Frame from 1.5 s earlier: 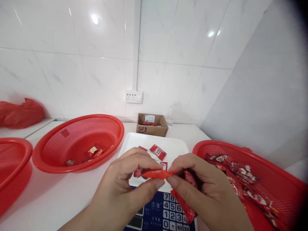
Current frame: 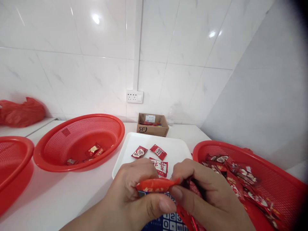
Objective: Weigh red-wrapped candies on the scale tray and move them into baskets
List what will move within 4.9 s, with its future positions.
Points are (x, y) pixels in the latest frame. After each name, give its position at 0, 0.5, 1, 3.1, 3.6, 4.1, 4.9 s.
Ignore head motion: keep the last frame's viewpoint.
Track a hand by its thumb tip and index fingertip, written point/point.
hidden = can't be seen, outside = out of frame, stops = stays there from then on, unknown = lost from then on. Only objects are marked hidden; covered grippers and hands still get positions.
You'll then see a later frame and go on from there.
orange-red candy with gold lettering: (156, 185) (156, 180) (163, 179) (155, 182) (154, 182) (141, 191) (145, 195)
large red packet with flower print: (190, 207) (190, 206) (190, 206) hidden (193, 208) (181, 207) (187, 210)
left hand: (180, 193)/(153, 205) (170, 182)/(154, 202) (149, 169)/(153, 182) (162, 182)/(160, 189) (167, 186)/(168, 179) (164, 198)/(148, 192) (176, 208)/(145, 199)
right hand: (165, 180)/(169, 193) (164, 180)/(172, 193) (166, 180)/(170, 186) unknown

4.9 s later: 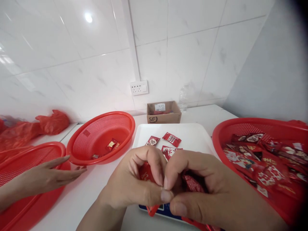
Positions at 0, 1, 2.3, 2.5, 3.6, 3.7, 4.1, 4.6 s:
left hand: (179, 194)/(151, 185) (173, 197)/(156, 182) (175, 202)/(156, 183) (174, 202)/(156, 184) (174, 201)/(158, 190) (171, 200)/(158, 193) (170, 193)/(162, 194) (169, 195)/(161, 198)
right hand: (162, 203)/(173, 199) (164, 206)/(180, 198) (165, 214)/(180, 197) (163, 214)/(172, 195) (166, 203)/(177, 196) (167, 201)/(176, 196) (170, 200)/(173, 199) (170, 203)/(180, 204)

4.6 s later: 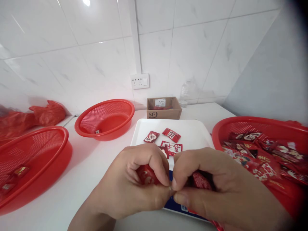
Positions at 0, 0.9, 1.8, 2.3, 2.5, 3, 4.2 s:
orange-red candy with gold lettering: (148, 176) (149, 174) (155, 162) (168, 134) (165, 137) stops
large red packet with flower print: (202, 190) (203, 189) (185, 167) (189, 147) (195, 138) (184, 146) (252, 121)
left hand: (171, 189)/(163, 192) (173, 196)/(168, 196) (152, 136)/(150, 135) (153, 129)/(154, 122) (156, 128)/(155, 124) (185, 153)/(184, 163) (159, 136)/(161, 134)
right hand: (171, 197)/(183, 199) (172, 202)/(188, 196) (154, 165)/(165, 163) (173, 134)/(179, 145) (183, 120)/(182, 121) (194, 123)/(179, 121) (267, 108)/(267, 103)

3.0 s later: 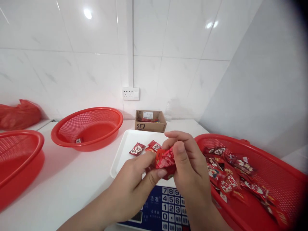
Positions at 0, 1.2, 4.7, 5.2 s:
large red packet with flower print: (166, 160) (213, 141) hidden hidden
left hand: (166, 167)/(166, 177) (145, 149)/(147, 147) (161, 168)/(158, 146) (153, 151)/(152, 150)
right hand: (174, 140)/(163, 137) (220, 133)/(221, 129) unknown

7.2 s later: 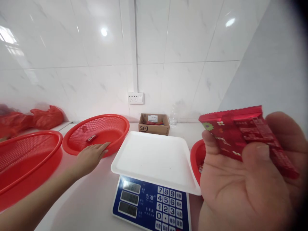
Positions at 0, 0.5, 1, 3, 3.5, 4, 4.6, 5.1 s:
large red packet with flower print: (243, 137) (193, 134) (137, 160) (136, 152) stops
red packet with white crimped ends: hidden hidden hidden hidden hidden (245, 183) (171, 161) (168, 154)
right hand: (243, 141)/(273, 113) (192, 136)/(199, 118) (135, 171)/(143, 157) (239, 192)/(236, 186) outside/(221, 195) (236, 178)/(234, 173) (170, 158)/(168, 155) (161, 158)/(165, 147)

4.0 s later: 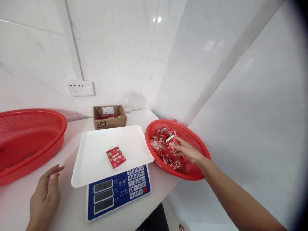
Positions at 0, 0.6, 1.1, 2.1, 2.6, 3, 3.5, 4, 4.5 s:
red packet with white crimped ends: (173, 144) (140, 152) (133, 145) (122, 152) (110, 192) (117, 198) (122, 198) (118, 195) (117, 195)
left hand: (56, 175)/(59, 167) (55, 174)/(60, 166) (56, 173)/(61, 167) (45, 179)/(50, 170) (116, 210)/(112, 174) (130, 216)/(124, 179) (133, 206)/(128, 183) (130, 204)/(125, 185) (126, 204)/(122, 187)
right hand: (169, 144)/(168, 140) (140, 150)/(136, 147) (129, 151)/(129, 140) (124, 157)/(123, 145) (115, 196)/(111, 178) (123, 193)/(116, 186) (122, 193)/(114, 185) (118, 202)/(113, 183) (115, 203)/(113, 184)

